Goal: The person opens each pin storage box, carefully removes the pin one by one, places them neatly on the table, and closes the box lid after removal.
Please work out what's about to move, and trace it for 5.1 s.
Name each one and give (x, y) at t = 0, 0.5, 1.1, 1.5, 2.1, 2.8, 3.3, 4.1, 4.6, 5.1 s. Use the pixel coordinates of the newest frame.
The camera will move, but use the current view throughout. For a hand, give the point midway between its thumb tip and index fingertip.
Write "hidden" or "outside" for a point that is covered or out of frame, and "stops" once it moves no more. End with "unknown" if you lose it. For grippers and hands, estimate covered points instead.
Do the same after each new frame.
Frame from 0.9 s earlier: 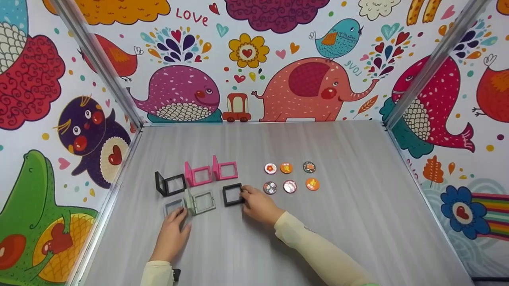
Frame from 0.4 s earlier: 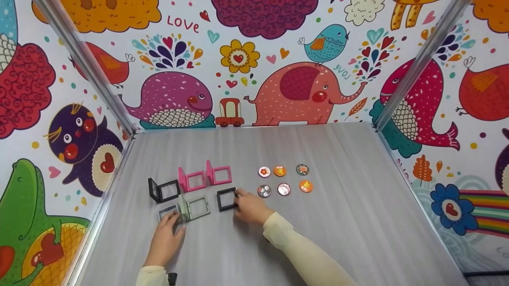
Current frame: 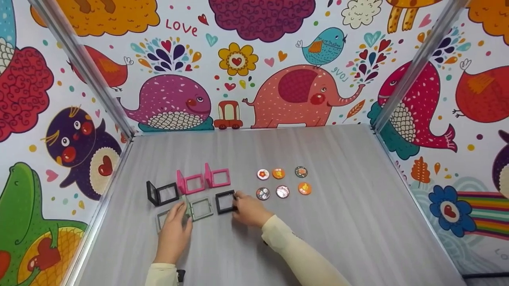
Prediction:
left hand: (189, 214) (200, 212) (213, 217) (213, 218) (214, 219) (214, 220) (214, 220) (198, 191) (193, 185) (207, 191)
right hand: (234, 214) (233, 214) (233, 213) (233, 212) (212, 186) (216, 187) (227, 190) stops

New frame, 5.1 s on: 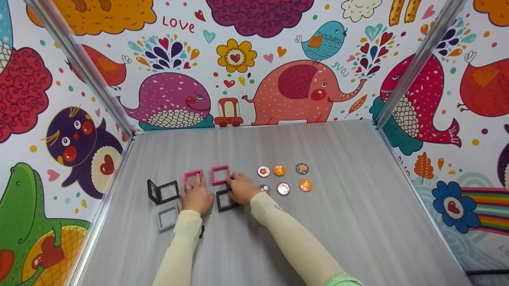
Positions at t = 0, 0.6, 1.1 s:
left hand: (207, 189) (209, 190) (196, 186)
right hand: (227, 189) (228, 188) (201, 194)

